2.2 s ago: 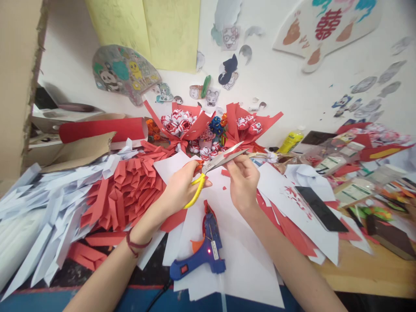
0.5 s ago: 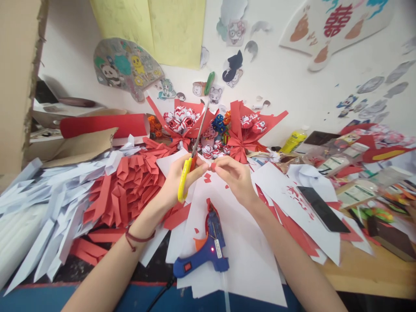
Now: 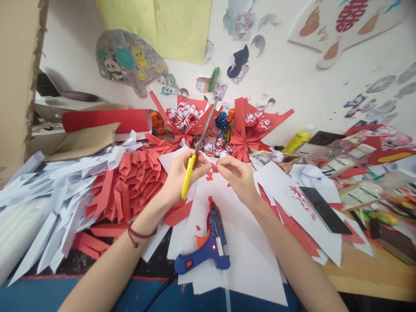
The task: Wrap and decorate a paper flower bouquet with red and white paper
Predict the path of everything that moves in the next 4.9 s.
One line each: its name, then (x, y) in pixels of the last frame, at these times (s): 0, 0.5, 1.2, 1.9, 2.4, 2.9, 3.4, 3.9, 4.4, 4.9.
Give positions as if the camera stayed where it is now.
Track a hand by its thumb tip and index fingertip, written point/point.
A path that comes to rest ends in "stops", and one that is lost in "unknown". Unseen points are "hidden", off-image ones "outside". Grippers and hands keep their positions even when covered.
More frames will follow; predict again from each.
yellow and red handled scissors: (196, 152) (197, 151) (203, 162) (203, 163) (204, 162) (203, 163) (204, 163) (209, 165) (218, 169) (197, 151)
small red paper cutout: (214, 168) (218, 167) (232, 154) (231, 154) (231, 153) (231, 153) (231, 154) (236, 153) (244, 154) (216, 165)
left hand: (216, 164)/(204, 165) (211, 163)/(202, 162) (206, 173)/(195, 166) (207, 173)/(195, 166) (207, 173)/(194, 168) (207, 173)/(192, 168) (207, 173)/(193, 168) (216, 175)/(198, 174) (226, 179)/(211, 181) (218, 162)/(205, 165)
right hand: (218, 168)/(216, 170) (220, 165)/(220, 165) (232, 159)/(233, 156) (232, 160)/(234, 156) (232, 160)/(234, 157) (231, 160)/(233, 157) (232, 159)/(233, 157) (236, 157)/(238, 157) (242, 157)/(243, 156) (220, 166)/(220, 165)

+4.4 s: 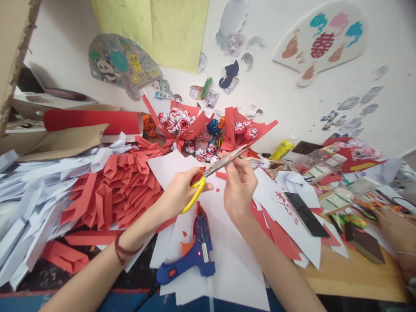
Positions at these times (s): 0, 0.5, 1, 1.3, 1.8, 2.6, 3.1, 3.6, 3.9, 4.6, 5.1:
yellow and red handled scissors: (206, 173) (185, 155) (182, 155) (182, 154) (186, 158) (188, 160) (188, 159) (196, 166) (191, 160) stops
small red paper cutout: (230, 159) (204, 169) (200, 169) (210, 172) (203, 173) (204, 171) (207, 171) (203, 174) (207, 172) (201, 176) (203, 173)
left hand: (213, 184)/(199, 186) (205, 166)/(193, 169) (203, 168)/(190, 169) (201, 168)/(189, 168) (203, 171)/(191, 170) (206, 172)/(197, 171) (204, 172)/(195, 171) (203, 176)/(197, 175) (202, 172)/(195, 170) stops
right hand: (228, 162)/(230, 162) (207, 171)/(208, 170) (204, 173)/(203, 173) (211, 168)/(210, 167) (205, 173)/(204, 172) (207, 171)/(207, 170) (208, 171)/(206, 171) (205, 175)/(207, 174) (207, 172)/(208, 172) (201, 177)/(203, 178) (204, 174)/(203, 174)

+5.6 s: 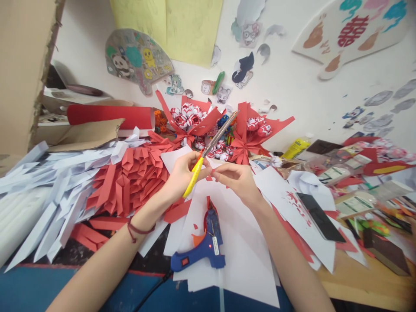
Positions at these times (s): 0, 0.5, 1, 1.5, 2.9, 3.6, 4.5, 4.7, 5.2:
yellow and red handled scissors: (203, 154) (206, 156) (206, 157) (198, 157) (202, 155) (210, 163) (211, 166) stops
small red paper cutout: (212, 173) (212, 175) (234, 158) (225, 164) (222, 163) (239, 156) stops
right hand: (213, 174)/(212, 174) (213, 176)/(214, 175) (234, 160)/(236, 161) (227, 164)/(228, 167) (223, 165)/(224, 165) (240, 157)/(241, 156) stops

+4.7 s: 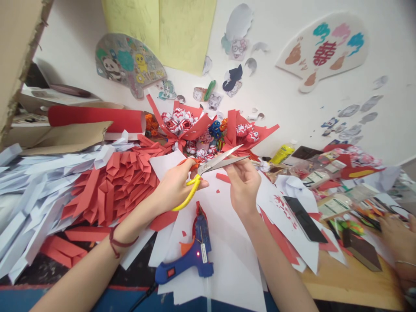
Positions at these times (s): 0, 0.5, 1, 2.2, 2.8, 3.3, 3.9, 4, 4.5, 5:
yellow and red handled scissors: (200, 171) (201, 171) (201, 171) (203, 173) (205, 174) (191, 159) (185, 156) (185, 156) (191, 160) (187, 155)
small red paper cutout: (228, 163) (228, 162) (228, 163) (231, 164) (233, 165) (224, 168) (204, 172) (207, 173) (210, 174) (214, 174)
left hand: (205, 180)/(196, 175) (206, 180)/(197, 176) (208, 180)/(195, 177) (209, 182)/(197, 180) (212, 185)/(197, 182) (207, 169)/(196, 172) (206, 170)/(193, 168) (205, 169)/(192, 167) (204, 172)/(193, 170) (198, 170)/(191, 168)
right hand: (227, 164)/(228, 161) (228, 164)/(228, 161) (227, 164)/(228, 162) (229, 165)/(229, 164) (232, 167)/(231, 165) (223, 168)/(223, 167) (207, 174)/(208, 174) (211, 171)/(210, 171) (210, 170)/(210, 169) (214, 169)/(214, 171)

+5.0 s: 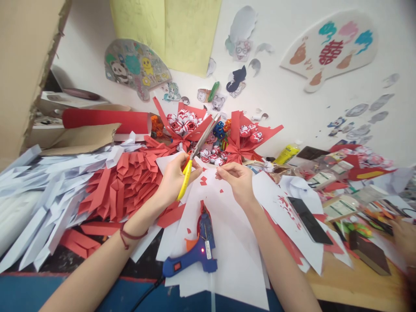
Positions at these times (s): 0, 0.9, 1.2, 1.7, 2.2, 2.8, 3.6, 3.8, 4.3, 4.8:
small red paper cutout: (218, 174) (207, 176) (215, 168) (216, 169) (208, 172) (208, 172) (208, 171) (207, 172) (208, 173) (223, 165)
left hand: (203, 170)/(195, 168) (208, 174)/(201, 172) (203, 168)/(196, 167) (210, 170)/(200, 166) (209, 171)/(200, 168) (209, 174)/(202, 170) (211, 173)/(201, 169) (211, 172)/(200, 168) (212, 175)/(201, 170) (208, 175)/(200, 167)
right hand: (218, 169)/(218, 171) (209, 176)/(210, 178) (216, 169)/(214, 169) (217, 170)/(216, 171) (209, 175)/(209, 176) (210, 173)/(210, 174) (211, 175)/(211, 174) (210, 174)/(211, 174) (209, 175)/(210, 176) (223, 167)/(225, 167)

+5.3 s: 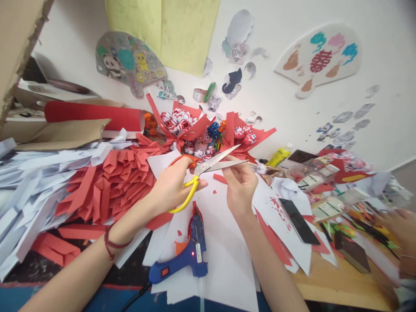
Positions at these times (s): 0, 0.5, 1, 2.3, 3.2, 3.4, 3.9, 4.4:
yellow and red handled scissors: (198, 171) (198, 171) (198, 172) (200, 170) (202, 173) (202, 173) (185, 157) (186, 162)
small red paper cutout: (228, 165) (226, 164) (226, 164) (225, 162) (228, 164) (227, 165) (207, 172) (204, 172)
left hand: (201, 180)/(194, 172) (203, 181)/(195, 173) (204, 181)/(195, 175) (208, 179)/(195, 180) (211, 181)/(197, 181) (211, 180)/(195, 182) (204, 169)/(193, 171) (204, 173)/(193, 172)
right hand: (223, 164)/(224, 163) (221, 166)/(224, 163) (221, 167)/(225, 166) (224, 166)/(225, 165) (224, 166)/(226, 165) (224, 166)/(226, 164) (210, 171)/(210, 169) (208, 172)/(207, 172)

